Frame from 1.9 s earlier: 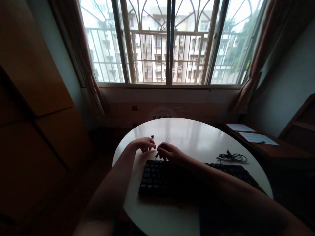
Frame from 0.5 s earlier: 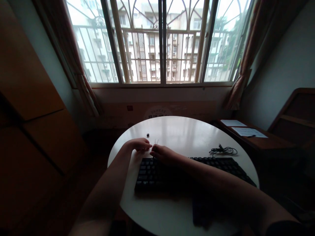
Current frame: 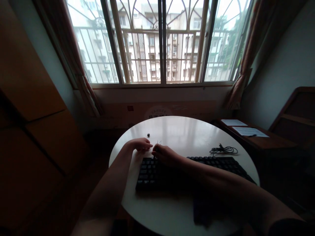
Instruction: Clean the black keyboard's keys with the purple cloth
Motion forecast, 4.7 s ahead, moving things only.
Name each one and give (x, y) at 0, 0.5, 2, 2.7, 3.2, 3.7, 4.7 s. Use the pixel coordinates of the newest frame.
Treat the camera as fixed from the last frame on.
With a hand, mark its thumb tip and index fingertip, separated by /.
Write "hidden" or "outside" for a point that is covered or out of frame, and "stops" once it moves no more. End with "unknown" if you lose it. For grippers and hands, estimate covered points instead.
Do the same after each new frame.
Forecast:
left hand: (154, 149)/(148, 149) (156, 143)/(152, 150) (151, 161)/(152, 157) stops

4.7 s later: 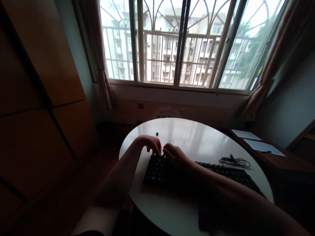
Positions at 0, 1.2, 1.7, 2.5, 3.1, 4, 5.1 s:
wire keycap puller: (166, 149) hidden (178, 139) (179, 139) (180, 139) (178, 141) (175, 141)
left hand: (159, 157)/(158, 156) (165, 158)/(166, 157) (165, 158)/(168, 156) (175, 151)/(177, 150) (175, 150)/(177, 145) (164, 130)/(166, 128) (170, 137)/(176, 137)

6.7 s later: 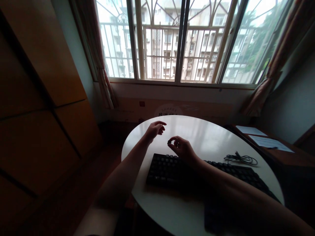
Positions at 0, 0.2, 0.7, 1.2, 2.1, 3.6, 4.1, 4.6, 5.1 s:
black keycap: (169, 142) (169, 143) (162, 151) (163, 132) (162, 133) hidden hidden hidden hidden
left hand: (162, 126)/(165, 125) (149, 121)/(150, 120) (146, 123)/(149, 122) (148, 128)/(151, 127) (150, 128)/(153, 127) (164, 136)/(167, 137) stops
right hand: (169, 145)/(169, 143) (168, 146)/(169, 144) (166, 154)/(162, 151) (162, 133)/(163, 132) (162, 135)/(163, 130) (168, 143)/(170, 149) (174, 140)/(173, 147) (168, 147)/(170, 151) (170, 148)/(170, 150)

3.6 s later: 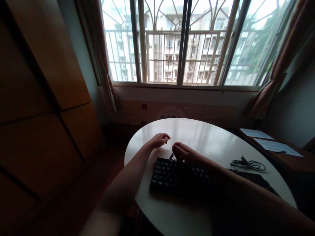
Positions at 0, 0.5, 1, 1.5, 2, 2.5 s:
wire keycap puller: (175, 151) (177, 150) (176, 153) (176, 153) (185, 143) (186, 141)
black keycap: hidden (171, 160) (171, 160) (172, 160) (176, 147) (179, 144)
left hand: (167, 140)/(170, 140) (167, 141)/(170, 141) (167, 141)/(170, 142) (168, 141)/(171, 142) (170, 143)/(172, 143) (179, 145)/(179, 147)
right hand: (172, 147)/(174, 153) (177, 144)/(177, 151) (172, 151)/(174, 155) (174, 152)/(174, 155) (185, 139)/(184, 146) (184, 138)/(183, 142)

